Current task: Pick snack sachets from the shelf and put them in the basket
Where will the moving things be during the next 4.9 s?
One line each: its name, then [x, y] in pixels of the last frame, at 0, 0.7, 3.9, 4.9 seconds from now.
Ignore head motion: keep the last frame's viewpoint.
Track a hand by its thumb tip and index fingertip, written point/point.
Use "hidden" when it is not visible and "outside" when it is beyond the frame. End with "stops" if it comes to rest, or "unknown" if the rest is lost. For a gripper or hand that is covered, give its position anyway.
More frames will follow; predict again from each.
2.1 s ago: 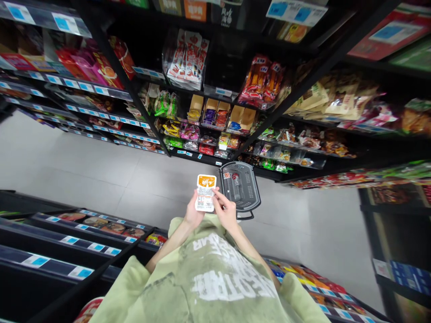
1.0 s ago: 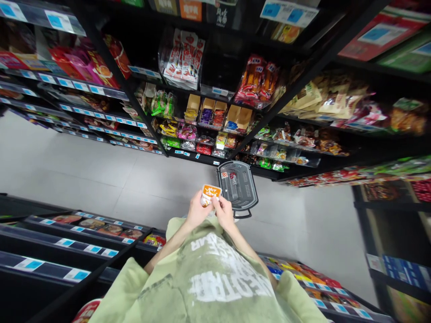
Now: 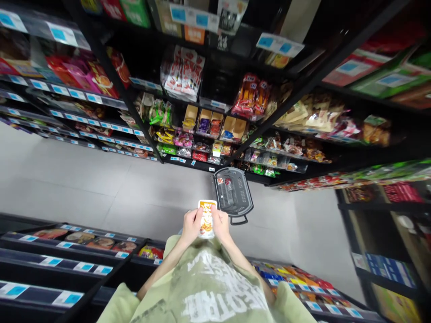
orange and white snack sachet: [207, 218] [203, 206] hidden hidden
left hand: [202, 208]/[202, 221] [203, 198]/[201, 208] [205, 177]/[205, 176] [212, 212]/[209, 209]
right hand: [212, 207]/[213, 221] [206, 202]/[203, 198] [236, 211]/[237, 210] [238, 196]/[237, 193]

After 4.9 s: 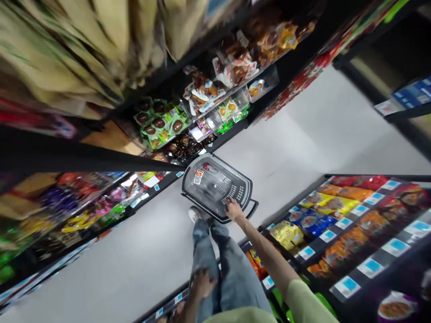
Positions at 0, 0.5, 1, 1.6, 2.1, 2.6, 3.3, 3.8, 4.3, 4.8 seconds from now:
red and white snack sachet: hidden hidden [217, 179] [217, 207] [197, 244] outside outside outside outside outside
left hand: [214, 278]/[209, 265] [200, 242]/[200, 234] [195, 245]/[198, 236] [202, 259]/[205, 252] unknown
right hand: [226, 207]/[223, 203] [218, 181]/[219, 177] [219, 175]/[219, 174] [220, 205]/[222, 206] unknown

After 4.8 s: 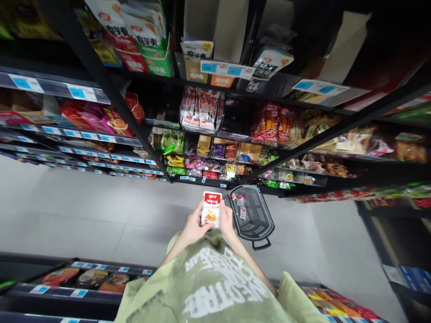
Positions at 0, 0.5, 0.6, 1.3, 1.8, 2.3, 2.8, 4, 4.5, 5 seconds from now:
red and white snack sachet: [211, 209] [212, 208] [213, 209] [213, 218] [211, 220] [211, 217] [211, 207] [235, 177] [249, 168] [258, 167]
left hand: [213, 225]/[202, 198] [216, 227]/[205, 196] [217, 229]/[205, 196] [208, 238]/[223, 228] [219, 233]/[230, 247] [219, 231]/[228, 246] [202, 212]/[215, 239] [230, 184]/[227, 190] [245, 174]/[237, 168] [249, 176]/[255, 176]
right hand: [220, 202]/[214, 214] [222, 200]/[216, 211] [222, 200]/[216, 211] [218, 205]/[215, 201] [213, 207]/[211, 204] [215, 204]/[212, 203] [210, 205]/[213, 200] [242, 162]/[239, 171] [258, 158]/[254, 163] [267, 156]/[260, 160]

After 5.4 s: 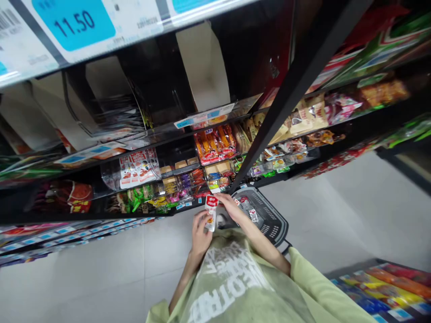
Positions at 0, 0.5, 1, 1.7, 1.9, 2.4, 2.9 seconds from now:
red and white snack sachet: [211, 213] [210, 211] [211, 209] [209, 213] [207, 210] [206, 211] [215, 189]
left hand: [210, 222]/[213, 216] [206, 218]/[206, 212] [205, 217]/[206, 211] [204, 216]/[204, 210] [202, 216]/[215, 218] [199, 215]/[213, 217] [197, 220]/[200, 217]
right hand: [215, 193]/[212, 198] [214, 199]/[216, 196] [216, 198]/[217, 196] [217, 203]/[211, 194] [213, 202]/[212, 200] [211, 205]/[212, 204] [223, 192]/[215, 189]

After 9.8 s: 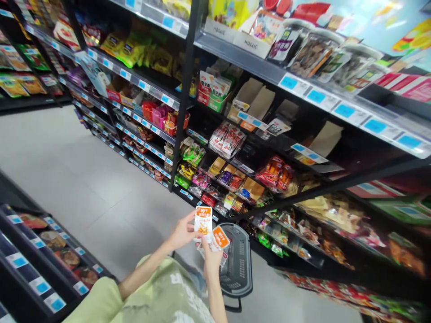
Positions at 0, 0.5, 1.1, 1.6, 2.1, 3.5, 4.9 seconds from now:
orange and white snack sachet: [203, 223] [213, 221] [211, 222] [210, 220] [207, 223] [201, 222] [195, 215]
bunch of orange and white snack sachets: [218, 242] [227, 244] [226, 244] [225, 245] [223, 247] [224, 247] [214, 237]
left hand: [202, 234]/[199, 208] [211, 222]/[208, 205] [210, 223]/[206, 206] [208, 223]/[204, 206] [205, 226]/[203, 209] [202, 220]/[203, 214] [189, 200]/[206, 204]
right hand: [203, 236]/[205, 231] [212, 236]/[213, 235] [214, 235]/[216, 232] [216, 236]/[218, 236] [215, 240]/[217, 238] [217, 239]/[219, 237] [200, 234]/[201, 237]

